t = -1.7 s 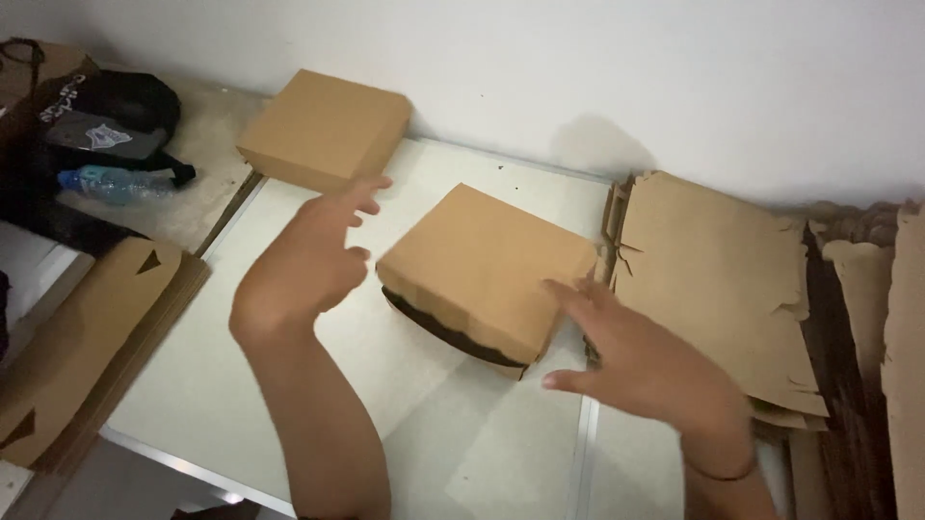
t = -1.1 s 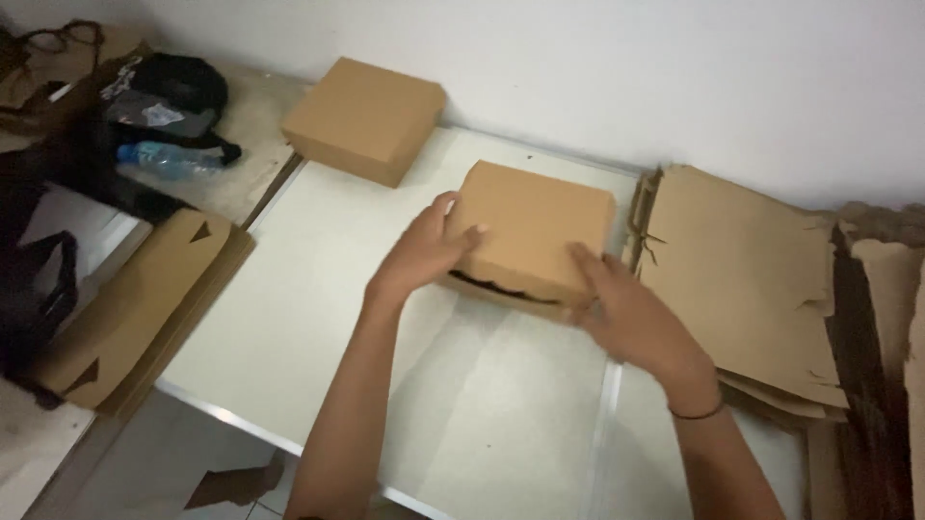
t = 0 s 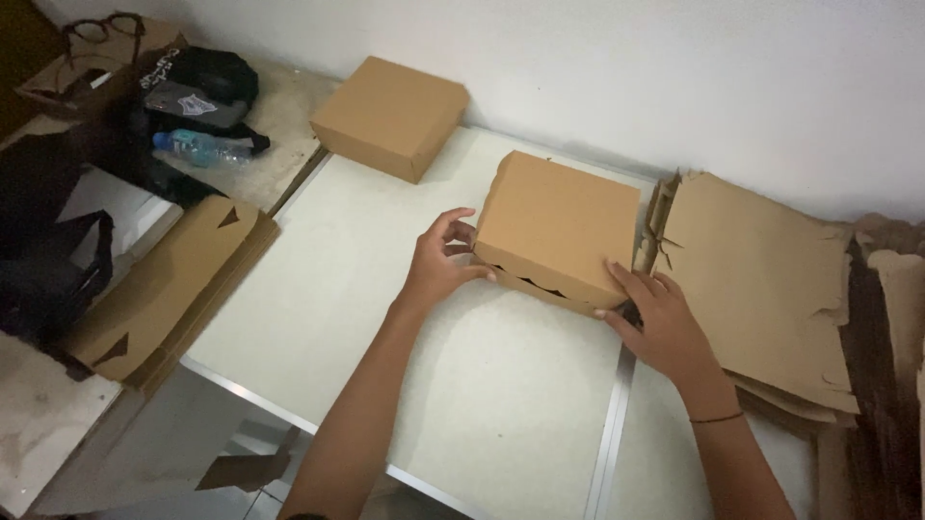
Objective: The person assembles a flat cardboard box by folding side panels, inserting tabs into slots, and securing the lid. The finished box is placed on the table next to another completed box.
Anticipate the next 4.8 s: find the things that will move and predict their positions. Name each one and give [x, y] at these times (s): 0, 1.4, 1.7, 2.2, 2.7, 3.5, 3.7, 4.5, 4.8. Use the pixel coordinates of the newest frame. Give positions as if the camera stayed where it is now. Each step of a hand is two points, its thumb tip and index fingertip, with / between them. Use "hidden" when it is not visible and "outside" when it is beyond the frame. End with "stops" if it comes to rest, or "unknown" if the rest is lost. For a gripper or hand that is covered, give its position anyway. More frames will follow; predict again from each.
brown cardboard box with scalloped lid: [556, 231] [565, 233] [565, 233] [560, 233] [559, 231] [557, 215] [569, 218] [561, 210] [554, 197]
left hand: [496, 278]/[473, 214] [483, 254]/[474, 222] [494, 256]/[479, 206] [521, 289]/[461, 200] [524, 284]/[459, 200] [506, 264]/[470, 206] [533, 278]/[502, 242] [519, 265]/[505, 246] [518, 257]/[512, 237]
right hand: [601, 312]/[606, 262] [593, 315]/[599, 270] [598, 314]/[598, 274] [575, 317]/[578, 275] [576, 318]/[579, 278] [596, 303]/[607, 271] [590, 303]/[612, 257] [537, 267]/[546, 229] [549, 255]/[566, 217]

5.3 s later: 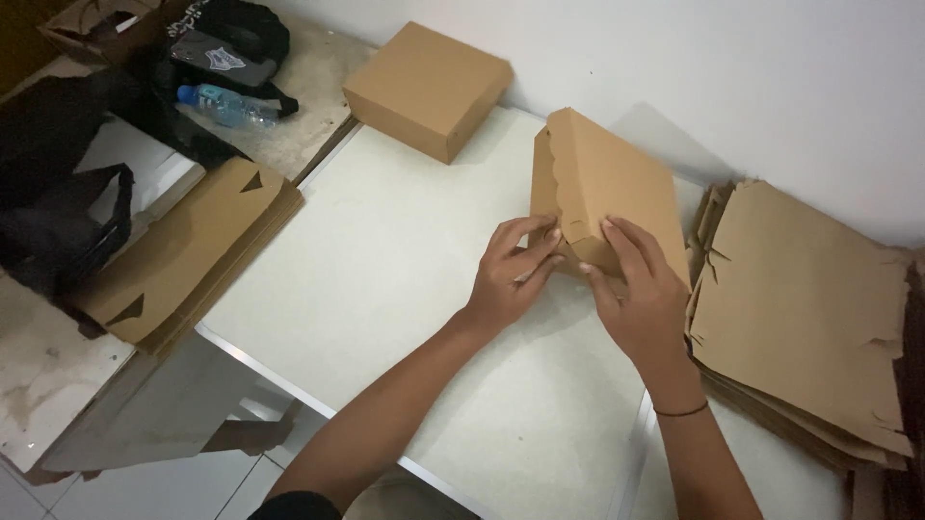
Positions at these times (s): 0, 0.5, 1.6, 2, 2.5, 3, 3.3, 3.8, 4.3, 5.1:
brown cardboard box with scalloped lid: [604, 198] [600, 197] [592, 211] [612, 173] [615, 193] [651, 240] [661, 262] [645, 277] [643, 236] [620, 166]
left hand: [559, 254]/[565, 230] [561, 259]/[568, 234] [516, 224]/[492, 196] [513, 213]/[496, 184] [542, 223]/[507, 192] [521, 233]/[544, 234] [521, 238]/[540, 256] [477, 197]/[540, 230] [529, 207]/[543, 206] [525, 230]/[509, 184]
right hand: [583, 262]/[603, 225] [587, 262]/[606, 223] [604, 255]/[636, 215] [665, 236]/[686, 212] [704, 227]/[688, 231] [771, 216]/[806, 187] [765, 226]/[776, 190] [756, 240]/[730, 232] [725, 236]/[718, 225] [735, 235]/[734, 189]

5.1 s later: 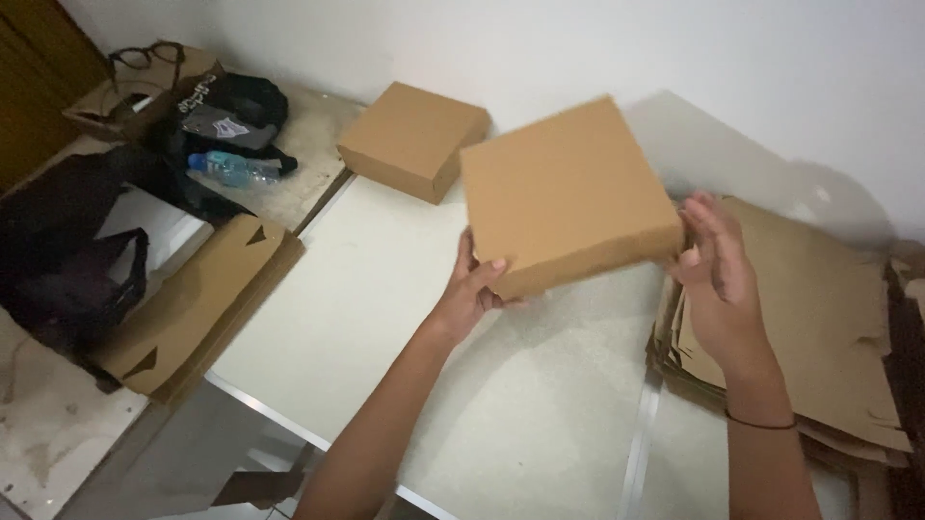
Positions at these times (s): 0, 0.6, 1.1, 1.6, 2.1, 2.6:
brown cardboard box with scalloped lid: [568, 198] [382, 146] [410, 124] [410, 124] [410, 124] [412, 106]
left hand: [504, 260]/[489, 220] [398, 203]/[362, 207] [385, 213]/[357, 203] [434, 220]/[398, 188] [433, 214]/[391, 184] [424, 193]/[384, 160]
right hand: [689, 250]/[686, 209] [655, 266]/[635, 242] [560, 320]/[551, 297] [539, 330]/[530, 314] [542, 323]/[534, 315] [539, 322]/[532, 322]

